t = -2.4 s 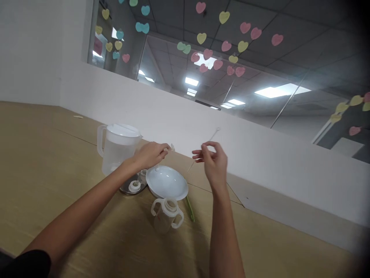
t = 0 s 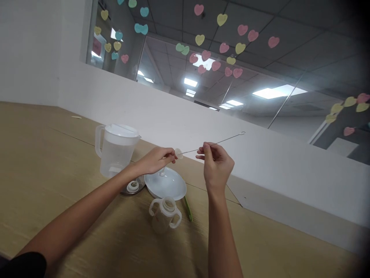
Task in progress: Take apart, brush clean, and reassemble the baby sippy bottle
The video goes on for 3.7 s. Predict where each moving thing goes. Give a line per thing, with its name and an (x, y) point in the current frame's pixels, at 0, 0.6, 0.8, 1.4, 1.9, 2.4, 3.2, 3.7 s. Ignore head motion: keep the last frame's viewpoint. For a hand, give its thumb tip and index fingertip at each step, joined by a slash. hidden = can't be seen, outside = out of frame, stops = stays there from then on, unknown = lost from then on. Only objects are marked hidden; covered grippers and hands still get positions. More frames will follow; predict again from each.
clear silicone straw spout: (178, 154) (177, 152) (178, 153) (178, 162) (183, 162) (180, 164) (180, 159) (179, 157)
thin wire straw brush: (210, 144) (209, 145) (210, 146) (200, 159) (197, 164) (191, 163) (185, 160) hidden
left hand: (175, 157)/(177, 162) (173, 155)/(176, 159) (174, 155)/(177, 160) (178, 163)/(177, 168) (182, 162)/(186, 163) (182, 165)/(183, 170) (181, 162)/(184, 163) (181, 161)/(184, 163)
right hand: (206, 143)/(203, 145) (202, 145)/(200, 146) (201, 146)/(199, 148) (210, 143)/(196, 148) (221, 156)/(198, 168) (205, 150)/(192, 165) (187, 149)/(186, 160) (185, 151)/(184, 161)

